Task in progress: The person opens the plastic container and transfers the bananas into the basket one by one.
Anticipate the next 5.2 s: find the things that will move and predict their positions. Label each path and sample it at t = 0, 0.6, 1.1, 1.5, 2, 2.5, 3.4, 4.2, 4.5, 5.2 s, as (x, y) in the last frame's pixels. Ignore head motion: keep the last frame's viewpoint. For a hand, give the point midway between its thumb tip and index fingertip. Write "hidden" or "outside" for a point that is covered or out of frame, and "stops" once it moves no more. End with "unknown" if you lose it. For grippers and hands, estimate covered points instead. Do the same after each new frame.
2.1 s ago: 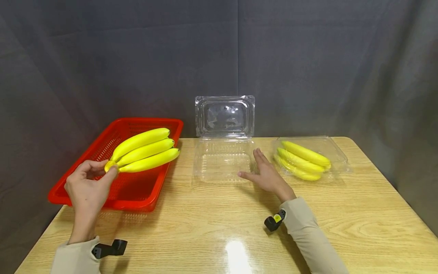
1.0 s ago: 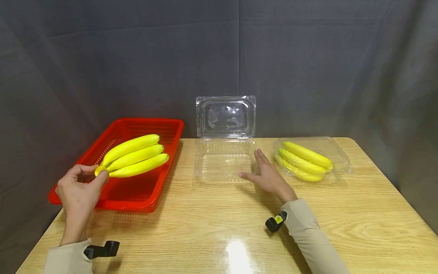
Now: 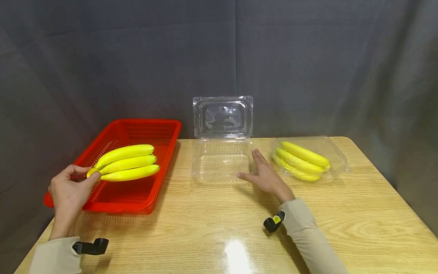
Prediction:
bunch of three yellow bananas: (126, 164) (126, 169) (127, 171) (128, 171) (129, 171) (129, 174) stops
left hand: (102, 169) (104, 170) (108, 169) (110, 169) (111, 170) (112, 171) (113, 175) (112, 179) (112, 179) (111, 175)

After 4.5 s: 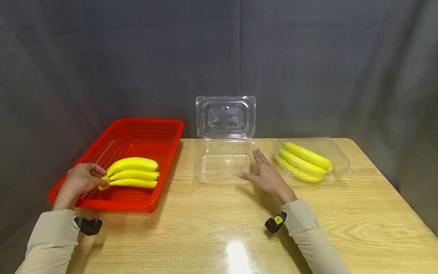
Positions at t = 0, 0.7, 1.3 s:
left hand: (115, 177) (114, 174) (124, 161)
right hand: (247, 159) (247, 155) (253, 149)

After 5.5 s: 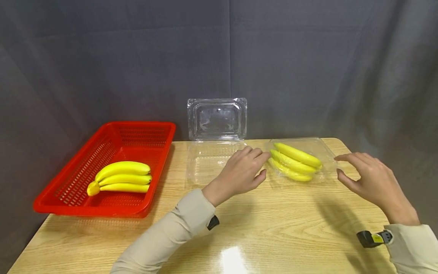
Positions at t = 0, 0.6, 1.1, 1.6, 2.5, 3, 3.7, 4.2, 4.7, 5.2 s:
left hand: (265, 161) (269, 164) (272, 169) (275, 172) (279, 177) (280, 175) (279, 173) (277, 172) stops
right hand: (331, 164) (335, 167) (332, 171) (330, 172) (330, 173) (331, 173) (329, 173) stops

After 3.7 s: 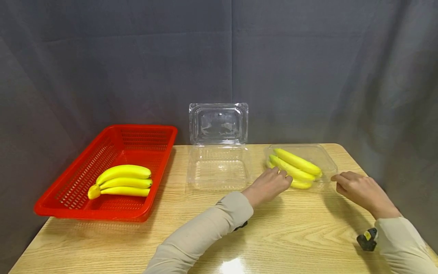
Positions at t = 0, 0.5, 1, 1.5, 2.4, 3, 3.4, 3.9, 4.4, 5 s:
left hand: (279, 178) (278, 176) (277, 176) (276, 176) (272, 174) (272, 174) (271, 174) (271, 172) stops

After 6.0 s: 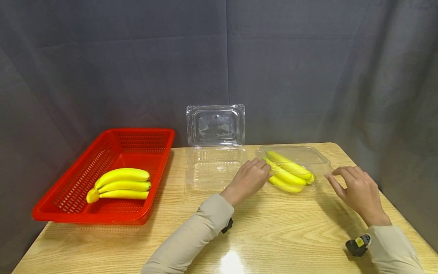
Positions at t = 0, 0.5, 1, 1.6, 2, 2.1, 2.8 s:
left hand: (267, 171) (267, 170) (266, 165) (264, 158) (260, 148) (260, 147) (255, 144)
right hand: (325, 173) (324, 172) (326, 164) (322, 154) (322, 147) (322, 146) (321, 143)

